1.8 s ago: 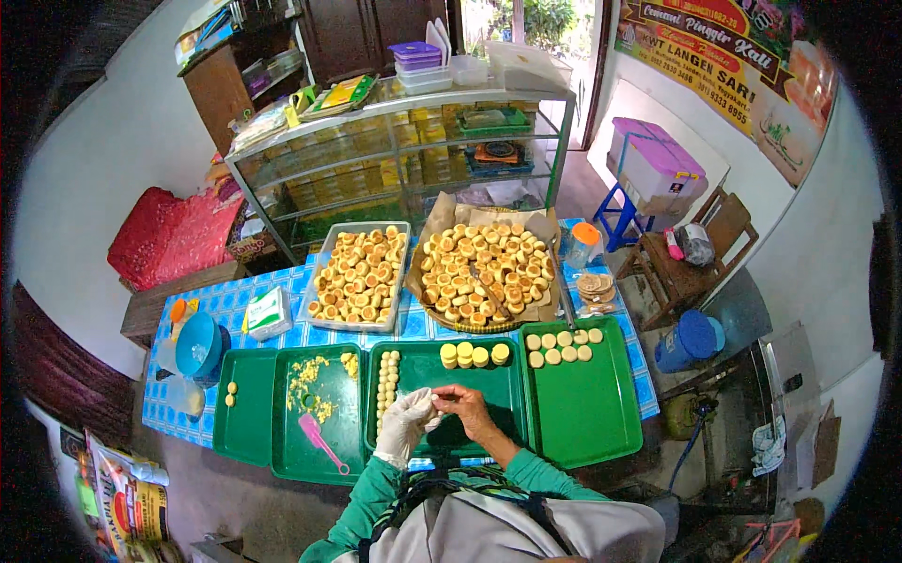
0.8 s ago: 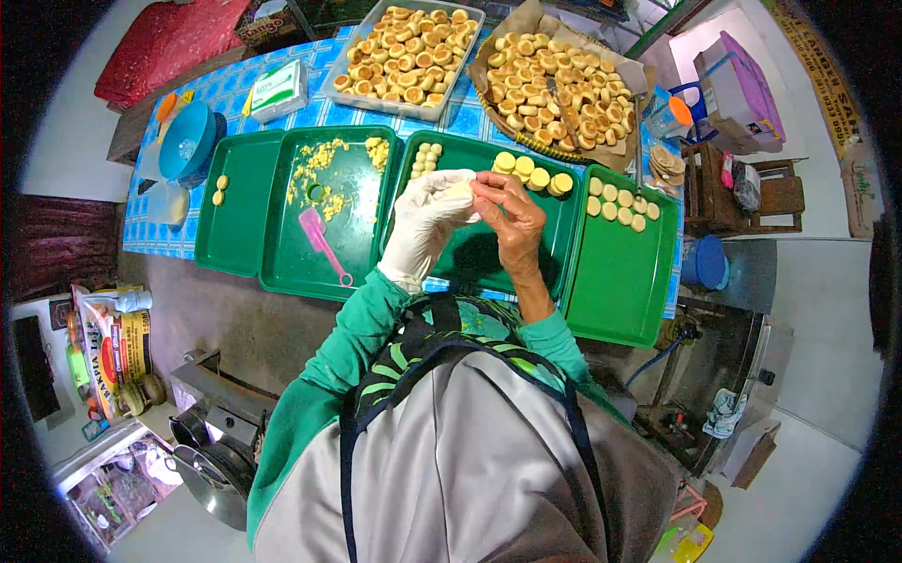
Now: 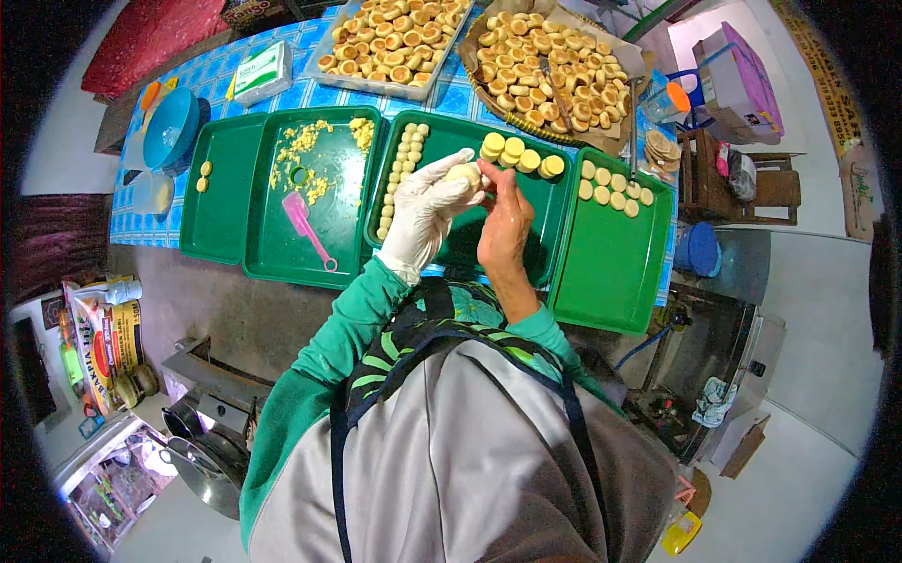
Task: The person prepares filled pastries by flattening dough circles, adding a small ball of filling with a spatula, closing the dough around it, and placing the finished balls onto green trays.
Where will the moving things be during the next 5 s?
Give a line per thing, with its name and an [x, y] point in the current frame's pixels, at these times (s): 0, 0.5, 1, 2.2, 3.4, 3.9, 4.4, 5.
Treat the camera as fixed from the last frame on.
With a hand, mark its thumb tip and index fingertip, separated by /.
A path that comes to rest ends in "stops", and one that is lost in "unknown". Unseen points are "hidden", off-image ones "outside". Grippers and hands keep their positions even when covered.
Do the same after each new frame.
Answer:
round filled pastry: [464, 176] [466, 186] [459, 181] [462, 198] [462, 203] [450, 207] [462, 201] [475, 208]
left hand: [463, 181]/[469, 154] [465, 186]/[476, 167] [441, 169]/[464, 156] [460, 194]/[465, 173] [442, 187]/[469, 180] [438, 188]/[451, 184] [424, 182]/[460, 176] [445, 191]/[476, 187]
right hand: [496, 174]/[482, 167] [484, 190]/[483, 175] [462, 197]/[472, 175] [482, 185]/[472, 186] [455, 222]/[477, 169] [446, 227]/[462, 173] [445, 216]/[467, 167] [463, 210]/[469, 165]

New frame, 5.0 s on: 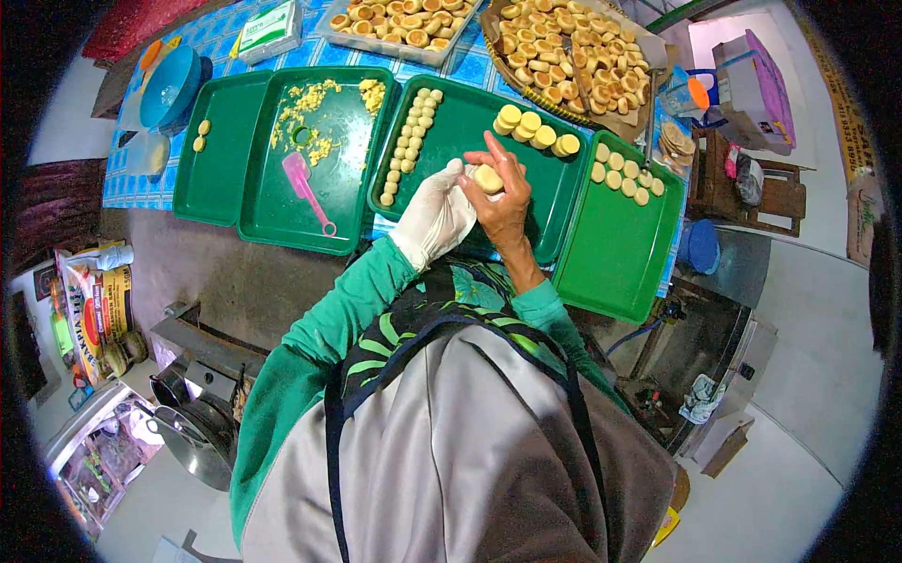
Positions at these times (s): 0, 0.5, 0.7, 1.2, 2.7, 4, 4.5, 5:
round filled pastry: [486, 179] [480, 176] [476, 174] [481, 181] [480, 164] [650, 204] stops
left hand: [456, 159]/[489, 157] [460, 158]/[486, 155] [453, 157]/[478, 151] [466, 165]/[486, 160] [466, 158]/[477, 144] [418, 139]/[443, 142] [387, 146]/[414, 144] [384, 146]/[413, 140]
right hand: [474, 180]/[485, 135] [465, 184]/[504, 134] [460, 187]/[499, 138] [463, 191]/[488, 138] [487, 176]/[512, 156] [647, 208]/[652, 210] [655, 199]/[651, 193] [671, 196]/[672, 203]

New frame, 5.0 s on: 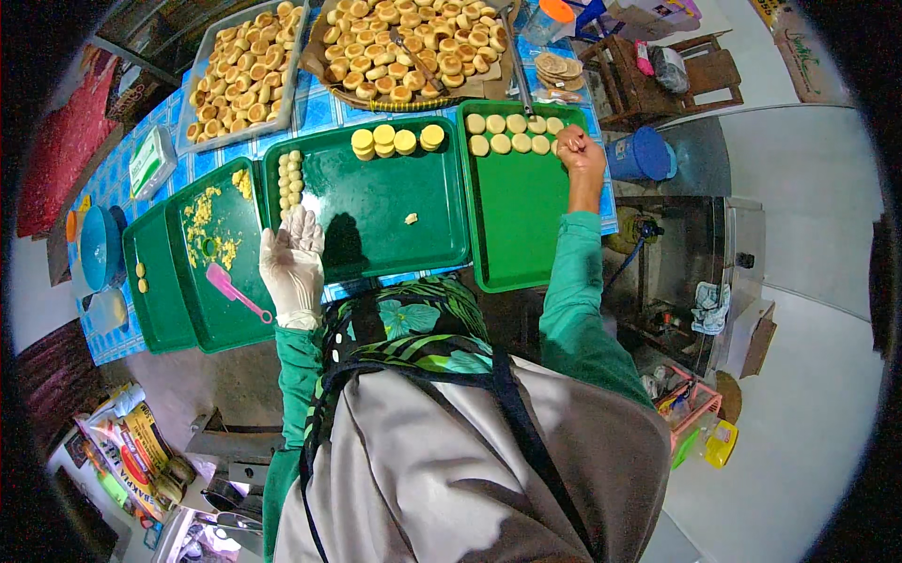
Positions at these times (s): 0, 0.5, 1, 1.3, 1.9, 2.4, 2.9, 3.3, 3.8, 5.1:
pale dough piece: [302, 231] [302, 231] [302, 231] [302, 231] [302, 231] [302, 231] [302, 231] [302, 231] [302, 229] [336, 230]
left hand: [266, 231]/[292, 209] [262, 235]/[286, 213] [253, 244]/[276, 222] [244, 251]/[266, 230] [246, 247]/[267, 227] [249, 246]/[271, 226] [250, 246]/[272, 225] [206, 281]/[216, 258] [198, 308]/[204, 284] [209, 291]/[218, 268]
right hand: [580, 128]/[584, 135] [589, 138]/[588, 140] [564, 156]/[560, 156] [563, 167]/[574, 154] [565, 167]/[584, 153] [554, 157]/[561, 148] [549, 146]/[547, 138] [417, 213]/[414, 209] [315, 231]/[309, 228] [334, 234]/[340, 229]

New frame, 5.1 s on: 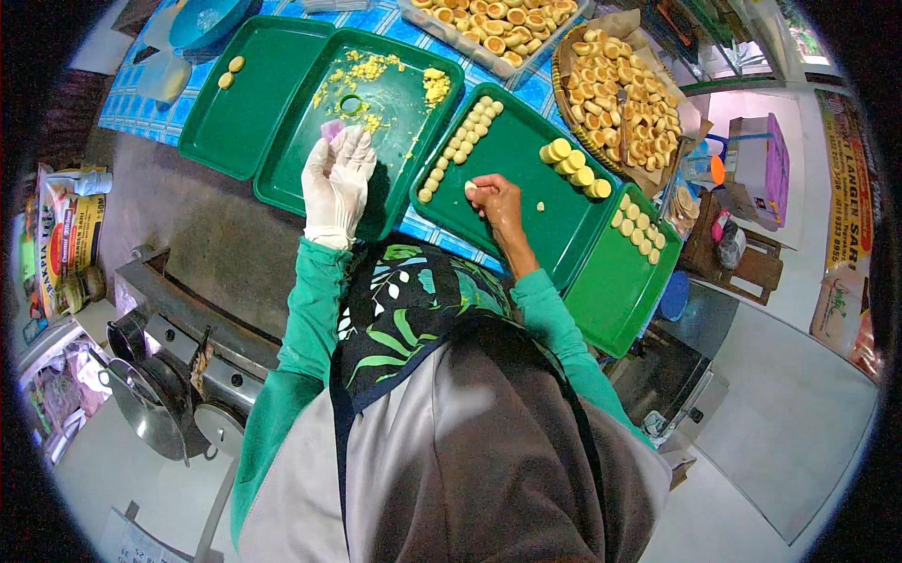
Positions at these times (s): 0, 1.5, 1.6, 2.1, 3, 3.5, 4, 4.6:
pale dough piece: [471, 187] [450, 194] [444, 194] [466, 185] [505, 184] stops
left hand: [323, 142]/[347, 130] [327, 151]/[350, 140] [324, 153]/[346, 142] [382, 141]/[394, 136] [490, 217]/[500, 174] [499, 210]/[510, 172] [492, 218]/[486, 209] [491, 223]/[483, 216]
right hand: [464, 189]/[470, 188] [456, 185]/[460, 182] [450, 190]/[452, 189] [475, 190]/[477, 188] [514, 207]/[499, 183] [525, 196]/[514, 175] [498, 144]/[484, 120] [492, 145]/[481, 116]

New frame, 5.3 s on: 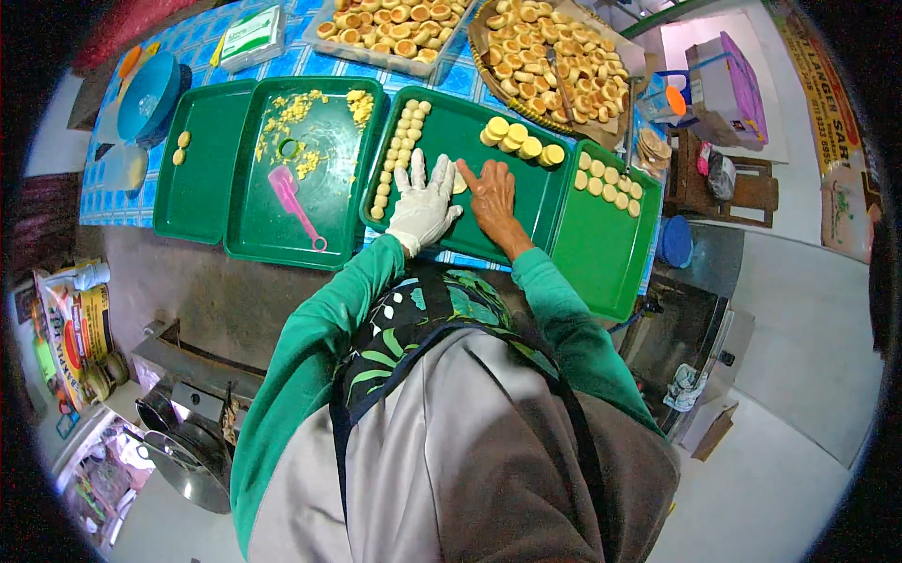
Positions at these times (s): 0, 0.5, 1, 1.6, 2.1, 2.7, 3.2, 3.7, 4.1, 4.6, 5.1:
pale dough piece: [458, 180] [451, 179] [453, 181] [451, 184] [447, 180] [452, 182] [452, 179] [450, 179] [450, 179] [447, 180] [438, 181]
yellow filling disc: [498, 127] [498, 127] [498, 127] [498, 127] [498, 127] [494, 130] [495, 129] [481, 178] [475, 181] [464, 178] [446, 175]
left hand: [457, 209]/[450, 164] [458, 224]/[456, 184] [460, 226]/[462, 193] [454, 218]/[445, 185] [423, 195]/[415, 198] [439, 193]/[432, 192] [447, 187]/[433, 189] [450, 190]/[436, 187] [435, 180]/[426, 179] [435, 182]/[423, 181] [428, 185]/[414, 181]
right hand: [482, 186]/[461, 164] [486, 206]/[465, 187] [486, 204]/[466, 187] [473, 184]/[456, 167] [462, 189]/[442, 170] [496, 142]/[491, 116] [494, 142]/[493, 120] [474, 189]/[478, 169] [467, 192]/[470, 171] [461, 186]/[458, 168] [449, 182]/[448, 167]

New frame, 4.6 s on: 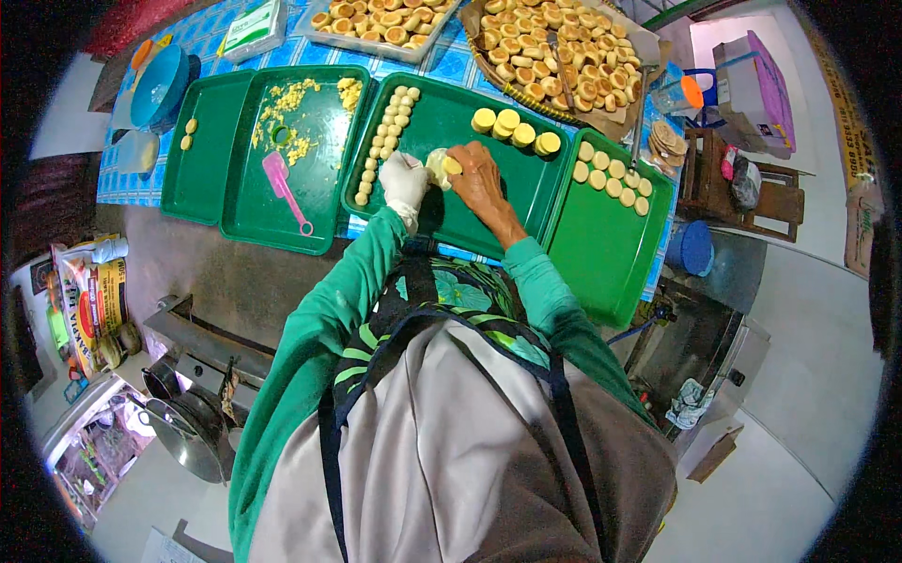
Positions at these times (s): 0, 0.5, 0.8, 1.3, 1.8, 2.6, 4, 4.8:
pale dough piece: [438, 167] [430, 168] [439, 163] [443, 166] [447, 167] [439, 173] [431, 184] [429, 207]
yellow filling disc: [452, 165] [435, 162] [445, 164] [448, 163] [449, 165] [440, 172] [433, 173] hidden
left hand: [428, 169]/[416, 167] [422, 172]/[408, 168] [431, 167]/[422, 167] [418, 158]/[423, 164] [422, 166]/[422, 174] [430, 162]/[441, 158] [423, 161]/[442, 148] [436, 190]/[442, 153]
right hand: [453, 174]/[449, 155] [440, 169]/[440, 154] [440, 168]/[443, 157] [438, 168]/[443, 156] [434, 166]/[439, 165] [437, 157]/[435, 155] [453, 169]/[446, 155] [440, 180]/[437, 172]

